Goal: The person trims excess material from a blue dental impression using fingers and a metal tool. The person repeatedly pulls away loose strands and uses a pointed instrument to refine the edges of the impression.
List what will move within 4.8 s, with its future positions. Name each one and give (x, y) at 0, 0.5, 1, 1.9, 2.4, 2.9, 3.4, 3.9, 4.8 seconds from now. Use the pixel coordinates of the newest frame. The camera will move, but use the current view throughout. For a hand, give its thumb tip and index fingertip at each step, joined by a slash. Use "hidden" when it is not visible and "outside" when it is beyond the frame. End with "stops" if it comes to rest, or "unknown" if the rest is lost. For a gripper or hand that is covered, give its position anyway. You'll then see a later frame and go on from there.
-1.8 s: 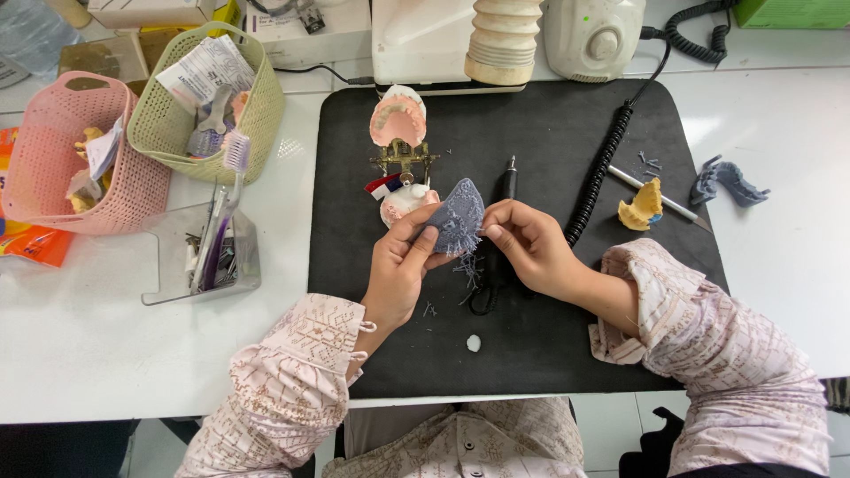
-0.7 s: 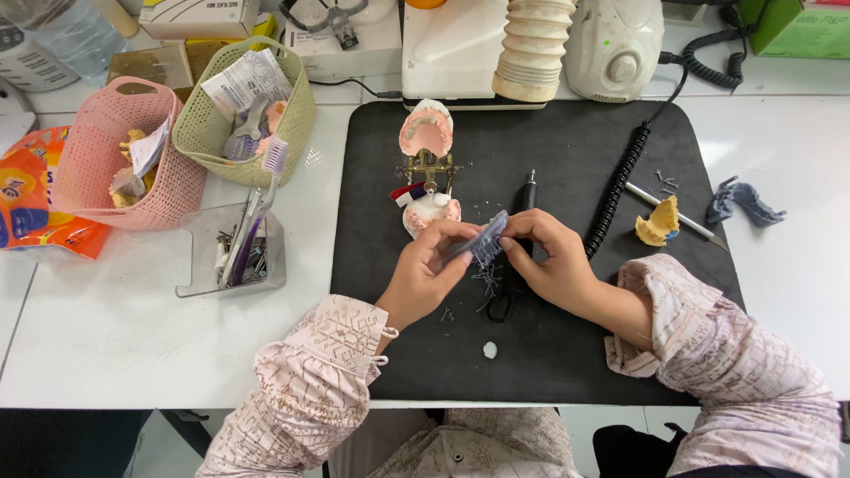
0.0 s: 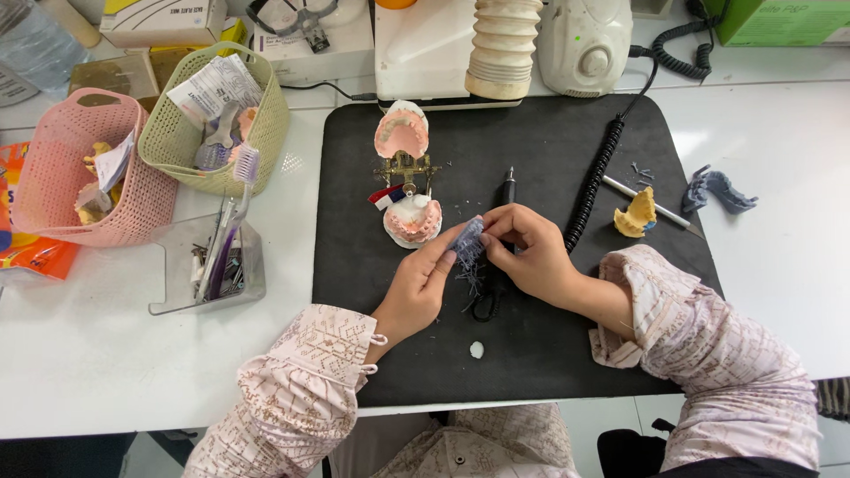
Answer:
blue-gray flat dental impression piece: (469, 240) (465, 235) (465, 254) (480, 230) (469, 222) (458, 218) (471, 223) (459, 234) (451, 220)
left hand: (453, 257)/(469, 228) (450, 248)/(465, 221) (463, 283)/(469, 245) (464, 257)/(459, 245) (452, 249)/(445, 244) (442, 243)/(434, 236) (465, 257)/(456, 248) (466, 265)/(468, 247) (443, 247)/(439, 208)
right hand: (484, 239)/(487, 236) (486, 235)/(490, 234) (486, 242)/(489, 232) (478, 256)/(487, 257) (486, 236)/(493, 229) (482, 250)/(480, 243) (477, 254)/(486, 241) (480, 256)/(483, 245) (498, 245)/(489, 244)

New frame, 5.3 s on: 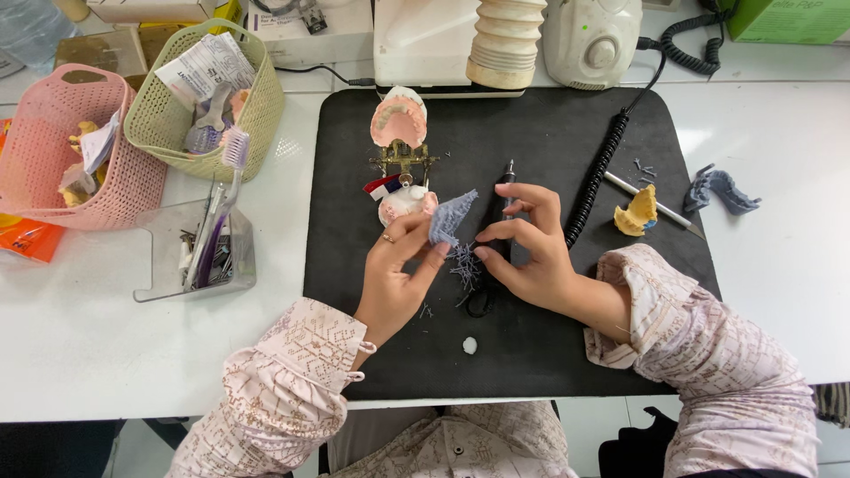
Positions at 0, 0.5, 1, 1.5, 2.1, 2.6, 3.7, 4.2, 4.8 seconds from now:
blue-gray flat dental impression piece: (452, 218) (471, 237) (429, 221) (448, 217) (470, 237) (473, 239) (455, 228) (477, 235) (483, 242)
left hand: (447, 247)/(447, 223) (459, 254)/(467, 236) (406, 216)/(417, 216) (424, 232)/(435, 220) (458, 255)/(464, 234) (457, 259)/(461, 244) (434, 234)/(436, 219) (466, 263)/(469, 240) (461, 258)/(470, 241)
right hand: (479, 250)/(485, 239) (480, 252)/(479, 244) (487, 249)/(482, 253) (476, 256)/(475, 244) (474, 264)/(478, 242) (487, 249)/(481, 251) (499, 226)/(493, 230) (481, 249)/(480, 238) (482, 253)/(493, 256)

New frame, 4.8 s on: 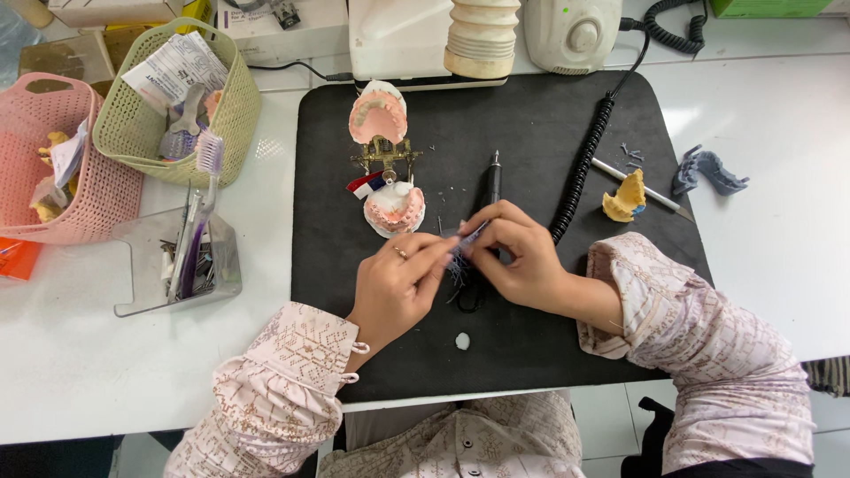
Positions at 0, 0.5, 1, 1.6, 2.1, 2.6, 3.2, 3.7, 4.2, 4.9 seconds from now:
blue-gray flat dental impression piece: (470, 239) (428, 216) (448, 230) (454, 244) (458, 247) (465, 241) (456, 241) (467, 247) (454, 238) (455, 247)
left hand: (448, 257)/(456, 239) (408, 224)/(416, 210) (438, 261)/(445, 250) (449, 264)/(442, 256) (452, 271)/(446, 258) (453, 264)/(449, 253) (451, 263)/(445, 253) (462, 272)/(458, 265) (458, 263)/(443, 251) (452, 269)/(442, 264)
right hand: (470, 250)/(481, 252) (477, 236)/(468, 234) (464, 259)/(465, 251) (468, 262)/(473, 256) (464, 263)/(468, 258) (473, 258)/(474, 254) (461, 269)/(467, 260) (473, 264)/(480, 258) (470, 259)/(472, 253) (480, 246)/(483, 241)

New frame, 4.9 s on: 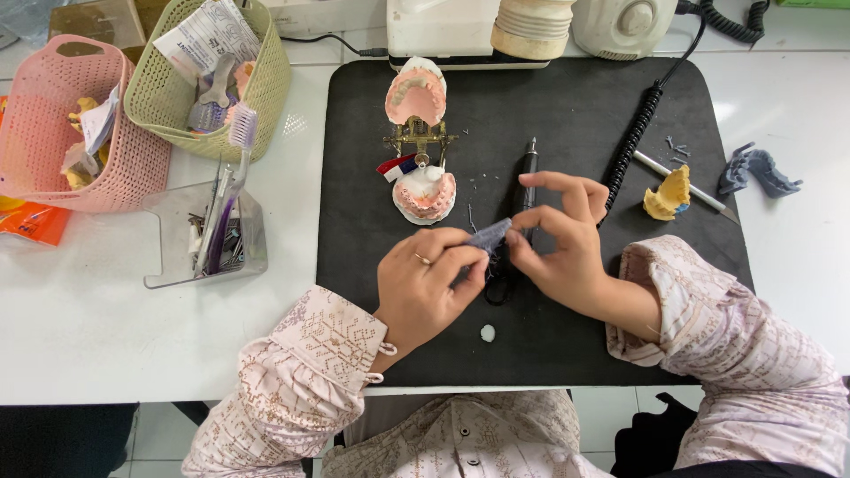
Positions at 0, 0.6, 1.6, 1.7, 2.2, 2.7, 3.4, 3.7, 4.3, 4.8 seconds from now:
blue-gray flat dental impression piece: (487, 238) (458, 212) (440, 201) (431, 199) (409, 187) stops
black rotary handpiece with coiled cord: (525, 195) (525, 195) (571, 143) (584, 129) (596, 141) stops
pile of blue-gray strand scraps: (490, 264) (490, 264) (490, 264) (490, 264) (490, 264) (490, 264) (491, 292) (487, 297) (468, 292) (470, 288)
left hand: (485, 260)/(476, 255) (454, 230)/(451, 217) (428, 213)/(427, 201) (421, 209)/(420, 198) (393, 198)/(386, 185) (388, 195)/(382, 185) stops
right hand: (511, 237)/(516, 232) (509, 243)/(505, 239) (574, 178)/(553, 162) (586, 155)/(560, 132) (535, 177)/(518, 150) (483, 193)/(463, 151) (473, 278)/(448, 248) (481, 293)/(455, 281) (478, 284)/(465, 280) (482, 283)/(463, 281)

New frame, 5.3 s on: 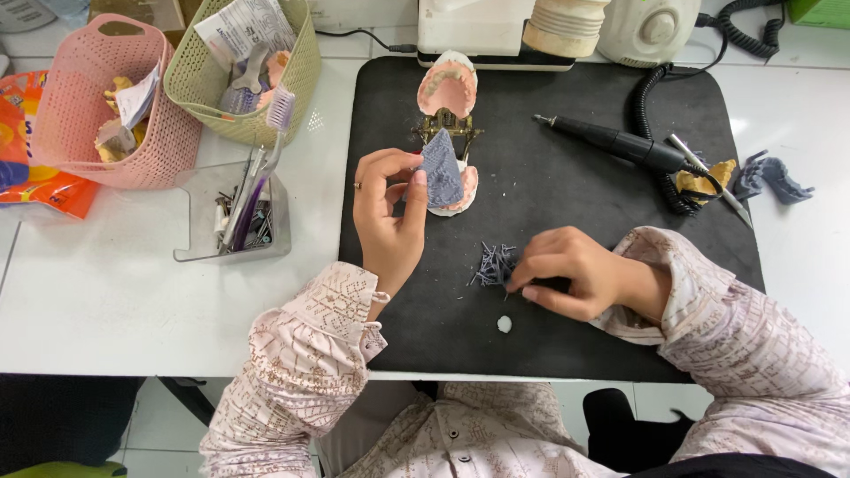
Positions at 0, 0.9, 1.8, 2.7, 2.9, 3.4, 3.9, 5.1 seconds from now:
blue-gray flat dental impression piece: (441, 170) (473, 192) (521, 224) (478, 202) (495, 211) (517, 219) (526, 221) (517, 223)
left hand: (420, 175)/(416, 162) (450, 195)/(443, 176) (507, 254)/(505, 222) (449, 204)/(451, 191) (463, 221)/(460, 199) (482, 228)/(484, 214) (503, 246)/(506, 220) (501, 249)/(501, 226)
right hand: (535, 289)/(517, 290) (521, 250)/(519, 238) (524, 256)/(533, 239) (544, 237)/(554, 245) (526, 255)/(530, 252) (518, 266)/(518, 245) (512, 258)/(525, 238) (510, 256)/(520, 235)

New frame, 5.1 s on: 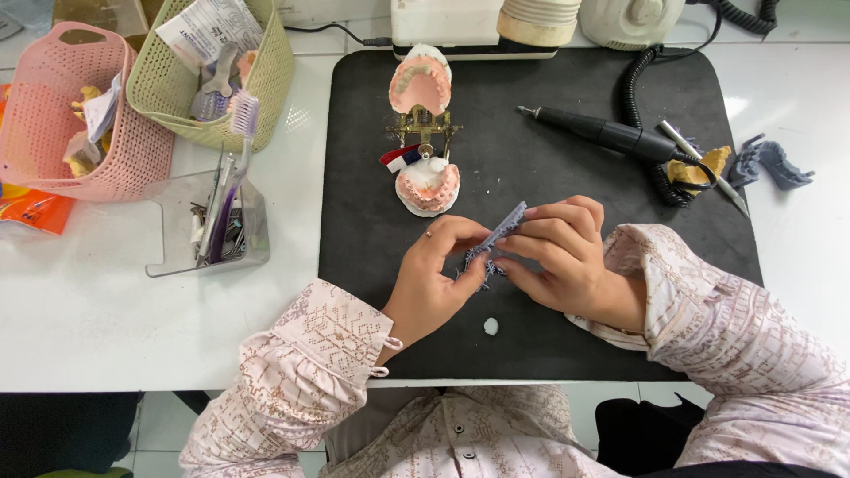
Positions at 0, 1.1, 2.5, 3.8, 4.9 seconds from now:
blue-gray flat dental impression piece: (499, 230) (516, 223) (508, 218) (490, 208) (502, 225)
left hand: (484, 257)/(483, 234) (487, 254)/(493, 239) (490, 254)/(487, 243) (468, 234)/(468, 225) (479, 243)/(479, 235)
right hand: (494, 264)/(503, 243) (522, 245)/(525, 237) (499, 242)/(513, 233) (501, 263)/(501, 253) (524, 229)/(534, 226)

